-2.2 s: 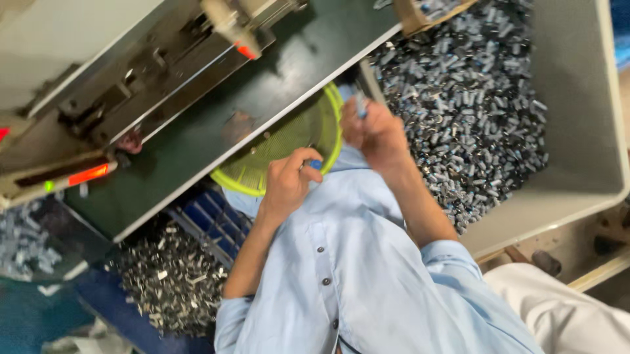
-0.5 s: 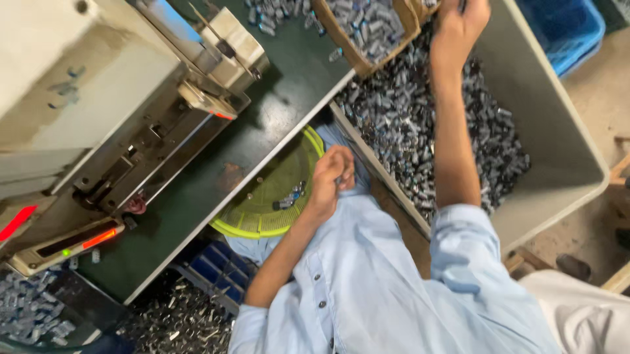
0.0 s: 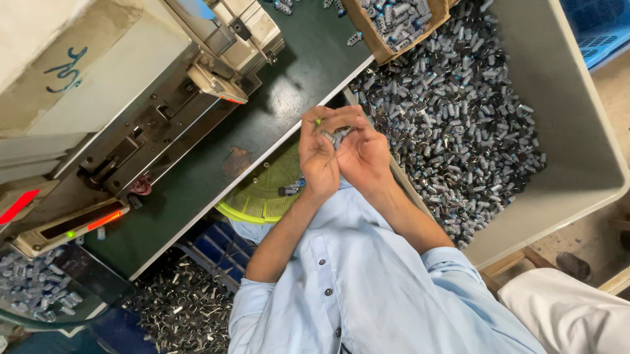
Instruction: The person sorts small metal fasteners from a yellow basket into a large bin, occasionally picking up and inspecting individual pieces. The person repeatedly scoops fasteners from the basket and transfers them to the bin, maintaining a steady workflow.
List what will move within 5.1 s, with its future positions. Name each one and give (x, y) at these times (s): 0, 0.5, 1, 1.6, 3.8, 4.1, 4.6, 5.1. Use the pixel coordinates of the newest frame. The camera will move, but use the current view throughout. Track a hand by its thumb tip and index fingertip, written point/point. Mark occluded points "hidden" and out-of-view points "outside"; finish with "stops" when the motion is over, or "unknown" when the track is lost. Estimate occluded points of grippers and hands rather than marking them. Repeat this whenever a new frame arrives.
yellow mesh basket: (271, 182) (271, 182) (279, 171) (331, 192) hidden (585, 6) (320, 199) (292, 179)
small gray cylindrical piece: (338, 137) (363, 112) hidden hidden hidden hidden hidden hidden
small cluster of loose caps and fasteners: (291, 188) (291, 188) (291, 188) (351, 231) hidden hidden hidden hidden
left hand: (321, 138)/(331, 113) (338, 183)/(340, 167) (284, 225)/(281, 209) (312, 257)/(317, 249) (296, 182)/(304, 171) (279, 213)/(280, 205) (273, 236)/(273, 227) (289, 213)/(287, 205)
right hand: (361, 112)/(359, 110) (381, 87)/(374, 89) outside (389, 216)/(385, 182) outside outside/(623, 60) (383, 187)/(381, 159) (336, 176)/(342, 153)

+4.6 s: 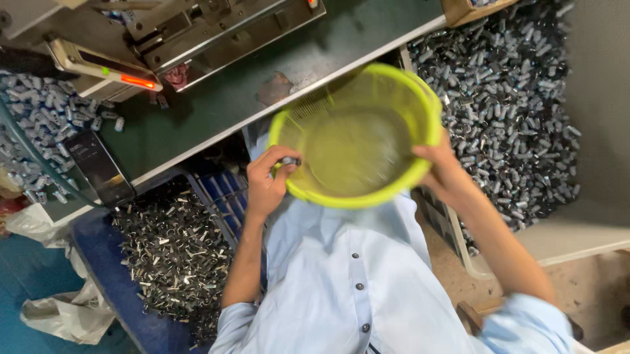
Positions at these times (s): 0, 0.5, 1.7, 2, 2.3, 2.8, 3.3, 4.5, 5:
yellow mesh basket: (354, 136) (345, 117) (515, 39) stops
left hand: (293, 164)/(296, 155) (310, 158)/(311, 149) (368, 137)/(376, 129) (447, 135)/(466, 128) (490, 118)/(553, 70) (476, 108)/(532, 67) (479, 100)/(529, 67) (474, 97)/(523, 71) (472, 97)/(516, 68)
right hand: (419, 153)/(422, 127) (368, 137)/(378, 119) (463, 192)/(496, 186) (469, 176)/(538, 163) (473, 120)/(555, 88) (472, 115)/(537, 86) (471, 109)/(533, 83) (479, 106)/(530, 85) (479, 102)/(526, 82)

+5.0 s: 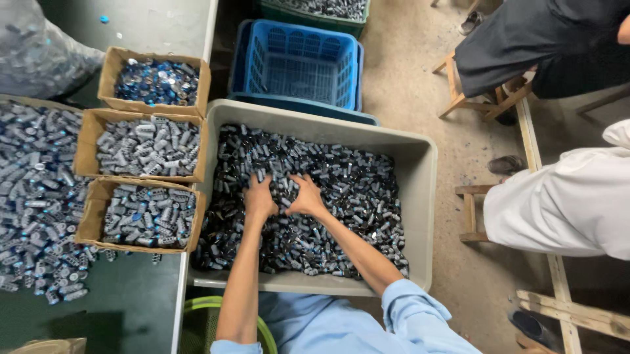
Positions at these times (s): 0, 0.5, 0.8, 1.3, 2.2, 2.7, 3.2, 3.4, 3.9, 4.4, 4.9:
handful of gray and black fasteners: (282, 191) (284, 197) (296, 214) (301, 261) outside outside stops
left hand: (278, 211)/(272, 173) (278, 212)/(274, 178) (284, 224)/(284, 192) (290, 262)/(289, 214) outside outside (264, 319)/(259, 301) (275, 306)/(273, 287) (273, 274)/(262, 244) (276, 253)/(274, 204) (273, 254)/(268, 208)
right hand: (284, 214)/(286, 173) (280, 219)/(288, 179) (293, 235)/(300, 195) (302, 270)/(312, 223) outside/(207, 353) outside/(233, 341) (320, 225)/(329, 200) (346, 189)/(375, 159) (294, 278)/(284, 226) (281, 260)/(270, 204) (275, 258)/(275, 201)

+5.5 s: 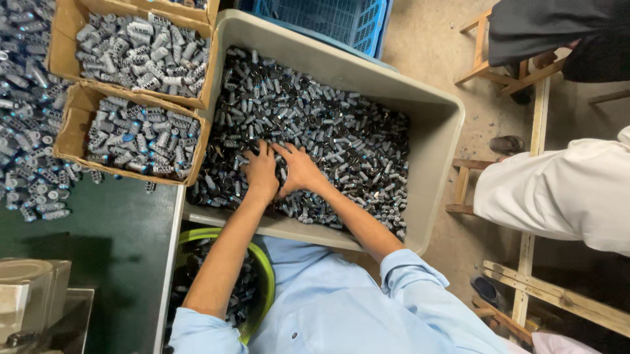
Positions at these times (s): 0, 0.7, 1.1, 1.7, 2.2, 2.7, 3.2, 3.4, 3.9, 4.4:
handful of gray and black fasteners: (281, 169) (283, 180) (284, 184) (297, 186) (237, 300) (195, 301) (195, 301) (195, 301) hidden hidden
left hand: (270, 180)/(266, 142) (273, 191)/(270, 161) (271, 207)/(275, 167) (284, 197)/(284, 163) (252, 314)/(219, 288) (245, 327)/(196, 314) (265, 253)/(251, 239) (261, 251)/(248, 235) (257, 104)/(241, 53) (252, 89)/(253, 45)
right hand: (279, 196)/(270, 141) (282, 204)/(276, 158) (283, 207)/(280, 166) (289, 203)/(296, 167) (260, 292)/(234, 284) (236, 274)/(225, 274) (224, 199)/(223, 148) (242, 169)/(260, 115) (259, 105)/(296, 54) (267, 109)/(287, 57)

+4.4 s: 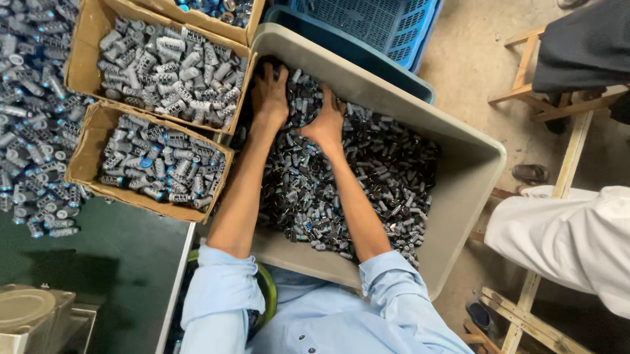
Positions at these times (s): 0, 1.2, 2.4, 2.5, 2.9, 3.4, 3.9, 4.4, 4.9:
yellow mesh basket: (258, 290) (258, 290) (211, 321) (217, 309) (222, 306) (218, 339) (206, 338) outside outside
handful of gray and black fasteners: (301, 98) (317, 140) (203, 343) hidden hidden hidden hidden hidden hidden
left hand: (278, 104)/(285, 57) (312, 167)/(313, 109) outside outside outside outside outside outside outside
right hand: (292, 129)/(321, 76) (304, 168)/(323, 116) (260, 304)/(251, 279) (261, 276)/(257, 251) (231, 254)/(235, 257) (238, 287)/(230, 283) (194, 273)/(200, 267) outside outside

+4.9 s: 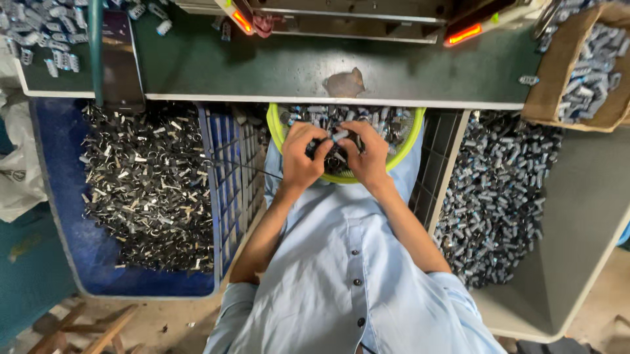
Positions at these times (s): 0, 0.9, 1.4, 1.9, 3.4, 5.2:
gray fastener with blue tip: (340, 136) (367, 113) outside outside hidden hidden
left hand: (331, 141)/(325, 139) (314, 139)/(317, 133) (299, 148)/(304, 153) (307, 141)/(311, 144) (334, 155)/(345, 140) (334, 143)/(337, 153)
right hand: (344, 139)/(345, 126) (365, 114)/(380, 100) outside (339, 103)/(342, 100) (392, 14)/(391, 9) unknown

